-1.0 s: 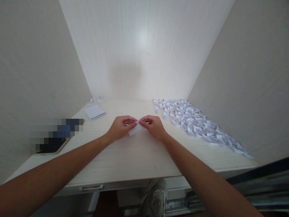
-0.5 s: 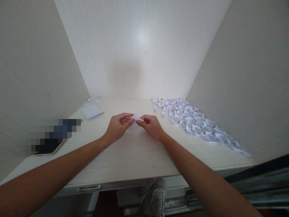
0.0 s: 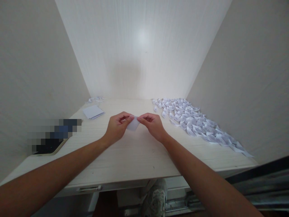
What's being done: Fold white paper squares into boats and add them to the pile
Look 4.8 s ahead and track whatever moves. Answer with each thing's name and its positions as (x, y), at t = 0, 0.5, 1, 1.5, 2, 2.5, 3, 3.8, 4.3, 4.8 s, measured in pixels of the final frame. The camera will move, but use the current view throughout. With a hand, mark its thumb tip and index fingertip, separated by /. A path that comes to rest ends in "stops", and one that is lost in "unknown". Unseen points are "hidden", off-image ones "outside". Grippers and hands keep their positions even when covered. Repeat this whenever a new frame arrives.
small white folding paper: (134, 124) (136, 123) (136, 125) (137, 124) (135, 122) (135, 124) (135, 122) (134, 121) (135, 131) (139, 128)
left hand: (135, 117)/(134, 119) (135, 120)/(136, 116) (136, 122)/(137, 119) (136, 120)/(136, 119) (134, 118)/(136, 120) (136, 119)/(137, 121) (136, 119)/(137, 120) (130, 113)/(130, 116) (139, 124)/(136, 125) (137, 125)/(133, 126)
right hand: (137, 118)/(138, 120) (139, 117)/(138, 119) (138, 118)/(139, 120) (137, 119)/(137, 121) (136, 119)/(135, 121) (136, 120)/(136, 123) (137, 120)/(137, 123) (138, 117)/(140, 121) (137, 121)/(139, 126) (144, 117)/(146, 121)

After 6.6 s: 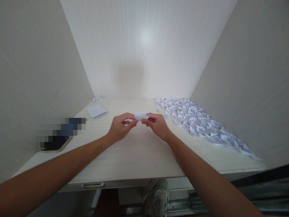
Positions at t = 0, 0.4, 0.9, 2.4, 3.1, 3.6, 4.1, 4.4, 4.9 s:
small white folding paper: (141, 116) (141, 116) (140, 117) (139, 120) (139, 121) (139, 123) (141, 123) (139, 121) (137, 121)
left hand: (138, 121)/(138, 120) (138, 118)/(136, 114) (138, 119)/(137, 114) (139, 119)/(138, 116) (139, 120)/(137, 117) (140, 121)/(139, 118) (141, 122)/(140, 124) (143, 127)/(143, 127) (144, 125)/(144, 127)
right hand: (141, 120)/(143, 123) (140, 119)/(144, 113) (140, 119)/(142, 115) (139, 119)/(142, 117) (139, 119)/(142, 119) (139, 119)/(141, 124) stops

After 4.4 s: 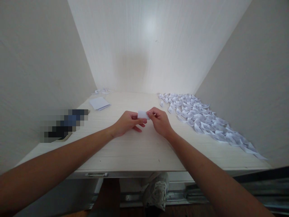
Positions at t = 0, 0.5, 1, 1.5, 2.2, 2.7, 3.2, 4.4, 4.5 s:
left hand: (148, 121)/(147, 121) (148, 119)/(147, 121) (148, 118)/(148, 121) (148, 117)/(143, 128) (143, 116)/(138, 130) (142, 115)/(136, 125) (143, 114)/(140, 125) (139, 114)/(134, 120) (140, 115)/(134, 120)
right hand: (146, 111)/(148, 118) (146, 110)/(147, 117) (146, 110)/(147, 117) (145, 111)/(147, 117) (146, 112)/(148, 118) (147, 112)/(149, 118) (147, 111)/(149, 117) (138, 112)/(141, 116) (138, 113)/(141, 118)

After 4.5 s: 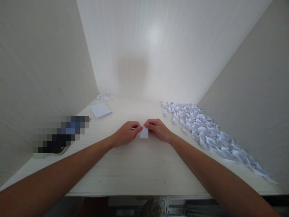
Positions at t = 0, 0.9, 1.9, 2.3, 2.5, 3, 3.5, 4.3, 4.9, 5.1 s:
small white folding paper: (144, 132) (155, 122) (146, 122) (146, 123) (146, 125) (146, 126) (146, 131) (144, 145) stops
left hand: (145, 128)/(138, 133) (145, 133)/(139, 137) (142, 123)/(142, 122) (141, 124)/(141, 123) (141, 126)/(142, 124) (147, 133)/(144, 123) (149, 136)/(147, 128) (144, 141)/(142, 141) (142, 141)/(145, 142) (143, 141)/(147, 145)
right hand: (143, 125)/(145, 130) (155, 114)/(156, 121) (151, 119)/(147, 123) (153, 119)/(148, 122) (152, 122)/(147, 123) (148, 126)/(145, 123) (146, 131)/(143, 129) (149, 145)/(148, 145) (150, 146)/(146, 146) (150, 145)/(145, 146)

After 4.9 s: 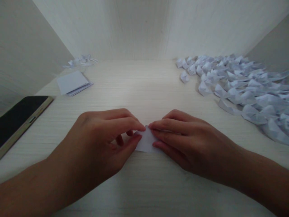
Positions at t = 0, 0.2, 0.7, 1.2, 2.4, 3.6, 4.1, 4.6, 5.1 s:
left hand: (138, 133)/(145, 134) (139, 134)/(149, 140) (138, 137)/(150, 143) (138, 139)/(151, 144) (138, 148)/(150, 150) unknown
right hand: (156, 141)/(148, 140) (157, 140)/(147, 140) (157, 142)/(149, 145) (158, 142)/(149, 146) (160, 141)/(152, 147) (160, 142)/(151, 146) (160, 142)/(152, 144) (161, 142)/(151, 144) (160, 142)/(152, 146)

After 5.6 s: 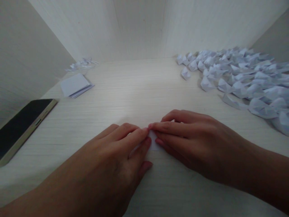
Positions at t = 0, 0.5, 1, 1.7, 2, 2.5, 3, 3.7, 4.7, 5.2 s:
small white folding paper: (152, 141) (151, 141) (151, 142) (157, 129) (157, 129) (158, 137) (152, 137) (148, 140) (149, 137) (154, 142)
left hand: (147, 156)/(151, 149) (160, 181)/(156, 141) outside/(151, 136) (147, 137)/(147, 136) (147, 138)/(147, 136) (151, 143)/(150, 140) (148, 146)/(151, 141) (143, 165)/(158, 142) (138, 167)/(158, 142) (151, 171)/(152, 139)
right hand: (162, 139)/(157, 146) (158, 141)/(154, 138) (160, 142)/(151, 131) (158, 134)/(154, 115) (152, 132)/(154, 114) (158, 127)/(163, 127) (160, 138)/(152, 131) (159, 141)/(149, 144) (157, 140)/(148, 141) (169, 162)/(153, 136)

